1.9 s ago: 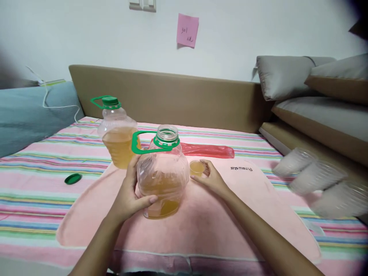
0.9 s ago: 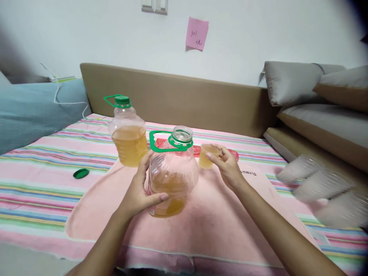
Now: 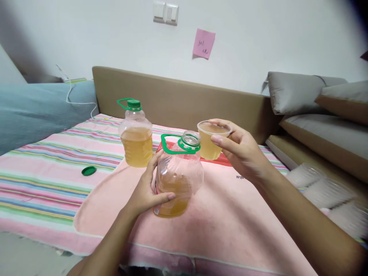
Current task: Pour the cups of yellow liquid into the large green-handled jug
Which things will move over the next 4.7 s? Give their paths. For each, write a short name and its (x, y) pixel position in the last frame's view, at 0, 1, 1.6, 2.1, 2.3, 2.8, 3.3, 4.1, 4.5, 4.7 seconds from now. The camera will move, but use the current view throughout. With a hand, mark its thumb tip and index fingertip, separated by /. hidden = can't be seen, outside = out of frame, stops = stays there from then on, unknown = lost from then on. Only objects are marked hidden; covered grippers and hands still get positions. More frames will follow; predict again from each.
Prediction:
clear plastic cup: (212, 140) (213, 137) (212, 132) (213, 132) (212, 131) (213, 129) (212, 128) (212, 126) stops
right hand: (209, 137)/(209, 124) (208, 138)/(207, 119) (206, 139)/(205, 115) (206, 140)/(203, 114) (205, 141)/(202, 116) (205, 141)/(202, 113) (205, 143)/(200, 112) (204, 146)/(195, 112) (204, 146)/(196, 121) (204, 146)/(197, 124)

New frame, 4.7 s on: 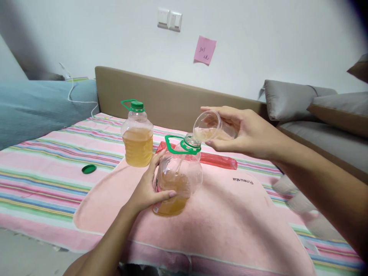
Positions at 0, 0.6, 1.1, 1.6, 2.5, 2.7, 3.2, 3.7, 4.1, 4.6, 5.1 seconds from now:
clear plastic cup: (213, 128) (213, 127) (212, 126) (211, 124) (200, 123) (198, 123) (196, 126) (200, 121) (202, 119) (209, 117) (208, 118)
left hand: (176, 194)/(165, 151) (176, 194)/(165, 151) (176, 194)/(164, 151) (176, 193)/(164, 151) (176, 192)/(163, 150) (176, 192)/(163, 150) (176, 191)/(163, 151) (175, 192)/(163, 151) (175, 192)/(163, 151) (170, 188)/(165, 147) (210, 134)/(194, 109)
right hand: (205, 147)/(199, 127) (202, 148)/(196, 122) (201, 147)/(193, 121) (199, 146)/(187, 113) (203, 142)/(182, 125) (204, 139)/(179, 126) (207, 134)/(179, 132) (200, 139)/(180, 121) (205, 139)/(180, 117) (202, 136)/(185, 111) (203, 139)/(192, 113)

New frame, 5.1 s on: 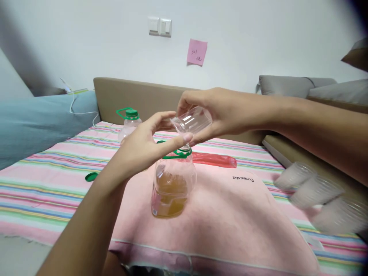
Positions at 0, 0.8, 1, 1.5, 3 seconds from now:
left hand: (193, 139)/(181, 114) (189, 134)/(181, 119) (190, 134)/(182, 119) (194, 136)/(183, 116) (157, 159)/(154, 144)

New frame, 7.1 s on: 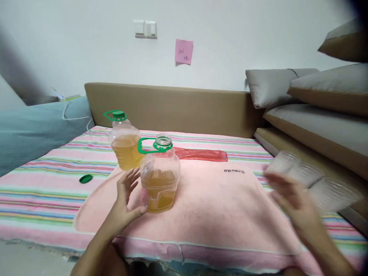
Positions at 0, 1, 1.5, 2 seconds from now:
uncapped clear jug with green handle: (160, 176) (119, 163) (101, 168) (105, 168)
left hand: (147, 205)/(133, 170) (110, 180)/(111, 139) (88, 177)/(91, 144) (94, 176)/(93, 145)
right hand: (268, 192)/(273, 177) (115, 187)/(135, 148) (91, 187)/(116, 150) (96, 188)/(122, 150)

